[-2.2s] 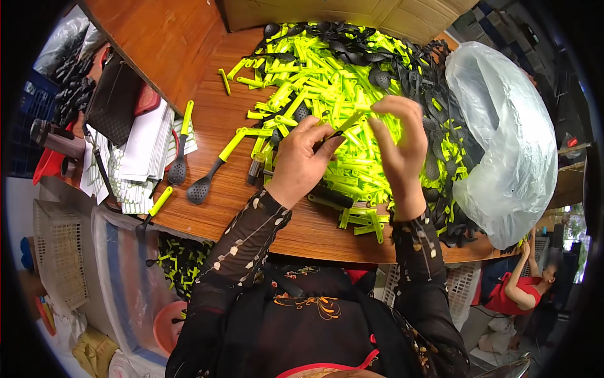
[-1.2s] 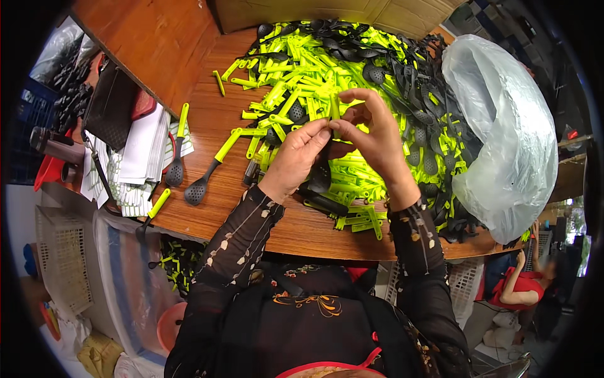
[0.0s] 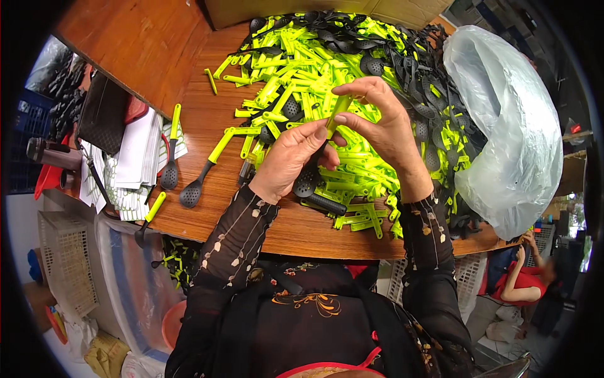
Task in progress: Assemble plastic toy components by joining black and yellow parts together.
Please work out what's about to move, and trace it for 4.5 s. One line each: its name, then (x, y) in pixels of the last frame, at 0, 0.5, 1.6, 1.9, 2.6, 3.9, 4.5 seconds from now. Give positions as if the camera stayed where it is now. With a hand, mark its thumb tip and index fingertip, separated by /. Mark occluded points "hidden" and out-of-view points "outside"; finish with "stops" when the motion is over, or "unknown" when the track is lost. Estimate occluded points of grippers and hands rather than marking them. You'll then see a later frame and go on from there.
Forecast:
small hammer with black grip: (316, 200) (316, 200) (316, 200) (279, 196) (263, 255) (281, 211) (248, 238)
black slotted spoon head: (308, 176) (318, 130) (255, 251) (244, 274) (246, 278) hidden hidden
yellow plastic handle: (338, 112) (334, 110) (265, 265) (244, 236) (237, 232) (145, 245) (197, 251)
black toy ladle with yellow handle: (149, 218) (149, 218) (149, 218) (149, 218) (149, 218) (149, 218) (207, 238)
left hand: (324, 129)/(342, 127) (325, 132)/(329, 125) (250, 277)/(280, 276) (245, 255)/(253, 253) (240, 249)/(251, 248) (154, 235)/(153, 230) (210, 249)/(198, 243)
right hand: (339, 117)/(339, 92) (328, 117)/(328, 103) (274, 263)/(266, 262) (315, 202)/(316, 187) (310, 245)/(285, 238) (313, 218)/(301, 200) (298, 237)/(274, 229)

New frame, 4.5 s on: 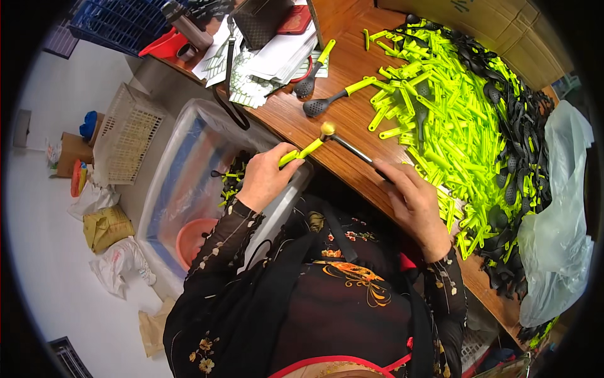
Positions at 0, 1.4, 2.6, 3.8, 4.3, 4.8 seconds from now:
small hammer with black grip: (359, 154) (397, 135) (342, 167) (381, 157) stops
toy slotted spoon with yellow handle: (341, 94) (342, 94) (313, 163) (387, 186) (341, 198) (256, 196)
left hand: (301, 162)/(293, 153) (344, 105)/(340, 91) (315, 168)/(315, 178) (385, 195)/(376, 200) (338, 205)/(341, 202) (265, 195)/(261, 180)
right hand: (390, 187)/(380, 162) (407, 166)/(409, 146) (381, 196)/(365, 174) (394, 183)/(400, 172) (371, 180)/(361, 178) (384, 166)/(388, 156)

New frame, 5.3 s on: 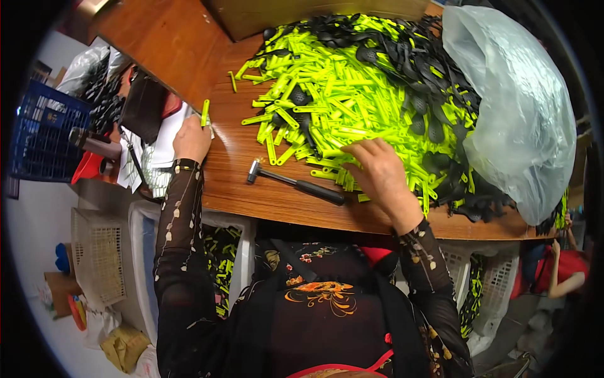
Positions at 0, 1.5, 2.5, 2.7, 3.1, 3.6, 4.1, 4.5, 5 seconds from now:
black slotted spoon head: (305, 125) (319, 135) (359, 176) (358, 177) (364, 180) (347, 150) (306, 155) (304, 153) (305, 137)
yellow plastic handle: hidden (370, 152) (375, 177) (373, 181) (374, 180) (388, 163) (349, 176) hidden hidden
left hand: (206, 125)/(198, 123) (315, 137)/(319, 129) (360, 185)/(362, 173) (359, 186)/(360, 175) (362, 186)/(364, 177) (342, 186)/(324, 147) (335, 170)/(344, 164) (336, 163)/(342, 157) (334, 147)/(341, 139)
right hand: (349, 165)/(350, 153) (373, 160)/(371, 150) (387, 179)/(383, 165) (384, 186)/(375, 172) (379, 186)/(378, 176) (389, 169)/(393, 163) (360, 191)/(358, 185) (386, 118)/(392, 110) (369, 136)/(367, 112)

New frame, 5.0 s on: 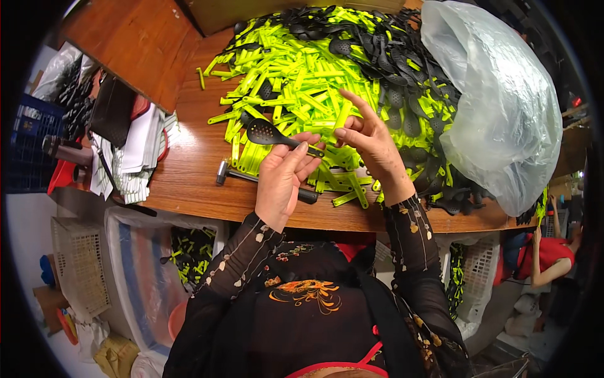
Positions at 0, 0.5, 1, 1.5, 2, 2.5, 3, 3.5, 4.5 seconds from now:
black slotted spoon head: (272, 135) (266, 140) (265, 155) (265, 146) (253, 150) (248, 140) (223, 144) (208, 137) (186, 127)
yellow plastic handle: (343, 115) (318, 152) (311, 156) (313, 157) (322, 159) (319, 167) (305, 171) (166, 171) (180, 168)
black slotted spoon head: hidden hidden hidden hidden (412, 159) (412, 159) (412, 159) (407, 156) (394, 164)
left hand: (302, 145)/(309, 136) (297, 149)/(307, 140) (299, 147)/(308, 141) (293, 147)/(312, 144) (308, 157)/(302, 130) (313, 166)/(312, 145) (301, 167)/(300, 145) (171, 170)/(154, 159) (342, 202)/(347, 185)
right hand: (339, 132)/(337, 107) (327, 162)/(330, 153) (326, 168)/(320, 159) (323, 165)/(316, 150) (326, 162)/(329, 143) (318, 179)/(319, 165) (320, 187)/(323, 179) (407, 160)/(413, 152) (397, 159)/(397, 154)

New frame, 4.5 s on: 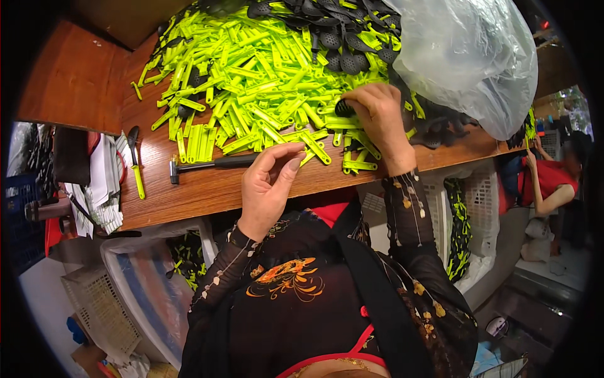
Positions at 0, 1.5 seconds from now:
black slotted spoon head: (345, 108) (211, 146)
left hand: (297, 165)/(299, 145) (254, 146)/(251, 132)
right hand: (351, 103)/(349, 98) (295, 146)/(284, 139)

